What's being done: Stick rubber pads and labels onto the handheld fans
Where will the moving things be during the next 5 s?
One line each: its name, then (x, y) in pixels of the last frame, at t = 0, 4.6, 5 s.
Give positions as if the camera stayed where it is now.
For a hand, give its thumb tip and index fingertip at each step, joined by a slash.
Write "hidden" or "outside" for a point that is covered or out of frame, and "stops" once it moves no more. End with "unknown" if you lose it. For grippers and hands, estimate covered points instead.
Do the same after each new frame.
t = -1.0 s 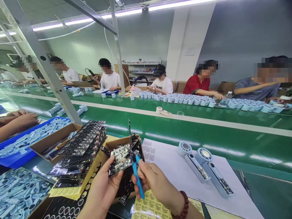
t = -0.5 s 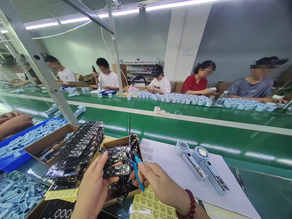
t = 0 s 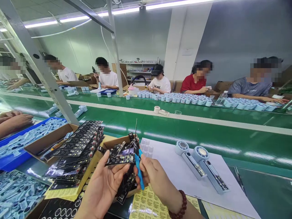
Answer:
blue-handled cutters: (138, 164) (133, 163) (132, 160)
left hand: (113, 160)/(121, 156) (111, 151)/(112, 150) unknown
right hand: (142, 153)/(142, 172) (130, 150)/(134, 171) (133, 144)/(136, 165)

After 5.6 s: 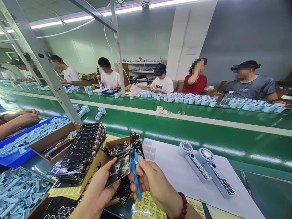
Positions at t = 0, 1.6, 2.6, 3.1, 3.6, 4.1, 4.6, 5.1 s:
blue-handled cutters: (134, 169) hidden (138, 161) (144, 164) (144, 158) (137, 156) (137, 155) (138, 163)
black circuit board panel: (83, 148) (84, 147) hidden hidden hidden (115, 170) (118, 163) (120, 160)
left hand: (115, 158)/(118, 159) (94, 143)/(81, 137) unknown

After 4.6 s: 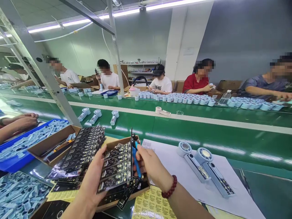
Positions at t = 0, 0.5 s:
blue-handled cutters: (136, 157) (136, 165)
left hand: (115, 148)/(123, 147) (118, 155)/(118, 152)
right hand: (135, 140)/(137, 160) (135, 150)/(140, 172)

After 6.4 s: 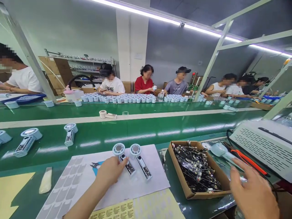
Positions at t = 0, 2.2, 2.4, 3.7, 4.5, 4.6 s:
light blue handheld fan: (124, 159) outside (39, 174) outside (82, 217) (90, 214)
gray rubber pad: hidden hidden (86, 165) outside hidden hidden
left hand: (128, 157)/(119, 168) (15, 206)/(27, 201) (43, 165)/(46, 164) (62, 209)/(64, 207) (91, 217)/(92, 208) (99, 217)/(101, 205)
right hand: (224, 166)/(221, 161) (85, 173)/(83, 165) (86, 170)/(81, 163) outside (136, 178)/(136, 176) (139, 178)/(138, 178)

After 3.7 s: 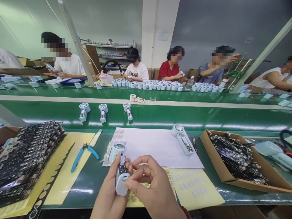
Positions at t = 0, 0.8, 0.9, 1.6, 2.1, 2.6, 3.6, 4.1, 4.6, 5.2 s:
light blue handheld fan: (120, 167) (138, 166) (143, 166) (145, 170) (142, 170) (143, 165) (141, 130) (143, 106) (153, 111) (153, 111)
light blue handheld fan: (128, 111) (128, 111) (128, 111) (128, 111) (128, 111) (128, 111) (128, 111) (128, 111) (151, 106) (112, 140)
left hand: (123, 158)/(124, 157) (142, 169)/(142, 164) (148, 170)/(146, 164) (149, 175)/(144, 161) (146, 175)/(141, 160) (150, 167)/(146, 161) (139, 135)/(141, 133) (138, 107)/(135, 106) (153, 109)/(151, 111) (112, 143)/(117, 139)
right hand: (126, 186)/(131, 170) (173, 152)/(171, 151) (173, 154)/(171, 154) (170, 170)/(168, 172) (167, 169)/(165, 172) (159, 170)/(161, 174) (150, 148)/(148, 150) (124, 153)/(123, 143) unknown

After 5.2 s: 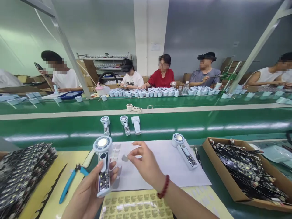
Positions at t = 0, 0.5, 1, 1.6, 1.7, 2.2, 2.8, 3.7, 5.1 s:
light blue handheld fan: (103, 164) (109, 198) (112, 193) (133, 190) (136, 195) (136, 196) (127, 174) (110, 125) (113, 128)
light blue handheld fan: (125, 124) (125, 124) (125, 124) (125, 124) (125, 124) (125, 124) (125, 124) (142, 123) (159, 150)
light blue handheld fan: (106, 125) (106, 125) (106, 125) (106, 125) (106, 125) (106, 125) (106, 125) (106, 125) (85, 194)
gray rubber pad: (125, 158) outside (117, 211) hidden hidden hidden hidden hidden hidden
left hand: (105, 164)/(111, 159) (119, 174)/(120, 174) (121, 175)/(119, 176) (142, 187)/(138, 181) (149, 193)/(142, 185) (151, 193)/(142, 185) (124, 166)/(127, 162) (110, 121)/(108, 122) (91, 193)/(94, 187)
right hand: (128, 159)/(129, 148) (122, 216)/(127, 184) (122, 211)/(127, 182) (168, 185)/(169, 184) (171, 193)/(173, 200) (170, 202)/(173, 210) (130, 193)/(133, 196) (143, 131)/(145, 125) (124, 175)/(118, 163)

